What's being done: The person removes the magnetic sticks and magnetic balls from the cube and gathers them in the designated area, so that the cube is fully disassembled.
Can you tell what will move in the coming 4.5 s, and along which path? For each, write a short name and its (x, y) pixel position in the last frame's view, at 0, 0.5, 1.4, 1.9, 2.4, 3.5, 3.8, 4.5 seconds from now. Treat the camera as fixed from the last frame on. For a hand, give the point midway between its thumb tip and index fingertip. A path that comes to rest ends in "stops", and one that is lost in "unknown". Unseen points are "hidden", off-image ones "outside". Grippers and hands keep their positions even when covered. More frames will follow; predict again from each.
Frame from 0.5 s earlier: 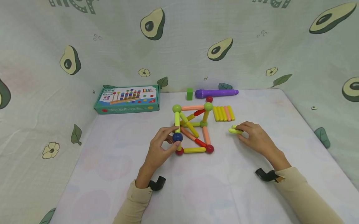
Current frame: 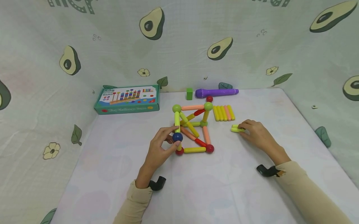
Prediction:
long yellow magnetic stick: (193, 129) (193, 129) (193, 129) (191, 129) (192, 128) (226, 112) (232, 108) (234, 111)
right hand: (242, 132) (244, 131) (209, 143) (194, 128) (191, 129) (229, 112) (236, 108) (239, 108)

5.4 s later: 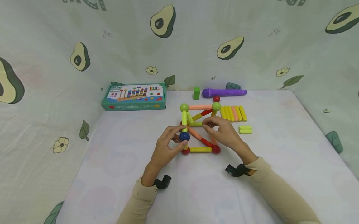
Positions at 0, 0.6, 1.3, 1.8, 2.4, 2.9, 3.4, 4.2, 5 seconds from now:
short lime magnetic stick: (190, 118) (190, 118) (199, 129) (226, 133) (246, 135) stops
right hand: (205, 126) (191, 120) (201, 131) (229, 135) (249, 136) (250, 136) (225, 141) (187, 141) (184, 138)

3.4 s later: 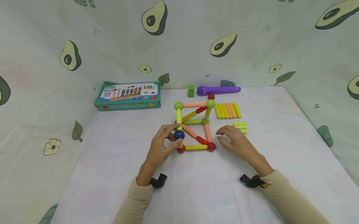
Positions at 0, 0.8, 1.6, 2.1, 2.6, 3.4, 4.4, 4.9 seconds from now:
blue magnetic ball: (179, 135) (180, 135) (179, 134) (187, 131) (207, 125) (222, 97) (215, 95) (215, 95)
right hand: (219, 139) (181, 139) (179, 137) (188, 134) (209, 127) (225, 98) (224, 89) (203, 121)

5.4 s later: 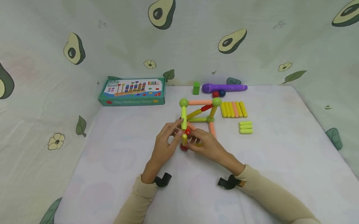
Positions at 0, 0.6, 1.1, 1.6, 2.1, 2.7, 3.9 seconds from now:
long yellow magnetic stick: (185, 140) (184, 139) (186, 139) (194, 147) (240, 110) (250, 105) (247, 109)
left hand: (183, 127) (179, 105) (183, 104) stops
right hand: (188, 144) (184, 146) (186, 147) (194, 155) (242, 116) (256, 107) (202, 130)

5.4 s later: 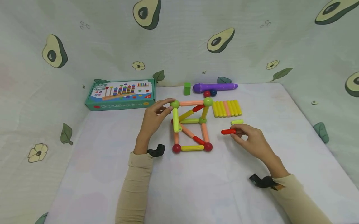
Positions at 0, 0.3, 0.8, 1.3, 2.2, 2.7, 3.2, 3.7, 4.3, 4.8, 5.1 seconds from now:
short red magnetic stick: (228, 132) (238, 133) stops
long lime magnetic stick: (179, 128) (179, 128) (179, 128) (179, 128) (179, 128) (179, 128) (181, 129) (183, 129) (205, 121) (226, 109) (237, 105)
right hand: (234, 134) (244, 134) (240, 134) (211, 134) (183, 129) (179, 130) (180, 132) (184, 133) (210, 115) (232, 102) (243, 96)

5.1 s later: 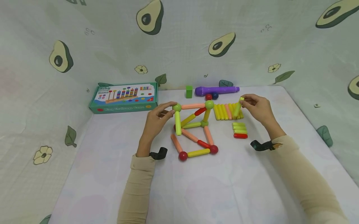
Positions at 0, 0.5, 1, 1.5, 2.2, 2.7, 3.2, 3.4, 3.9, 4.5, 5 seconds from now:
long lime magnetic stick: (238, 108) (246, 108) (243, 111) (242, 110) (242, 110) (242, 110) (242, 110) (242, 110) (242, 110) (242, 110) hidden
long lime magnetic stick: (178, 123) (178, 123) (178, 123) (178, 123) (178, 123) (178, 123) (178, 123) (178, 123) (179, 125) (190, 127) (224, 114)
right hand: (244, 99) (249, 98) (246, 103) (224, 114) (181, 147) (182, 146) (184, 129) (183, 120) (179, 122) (192, 127) (227, 112)

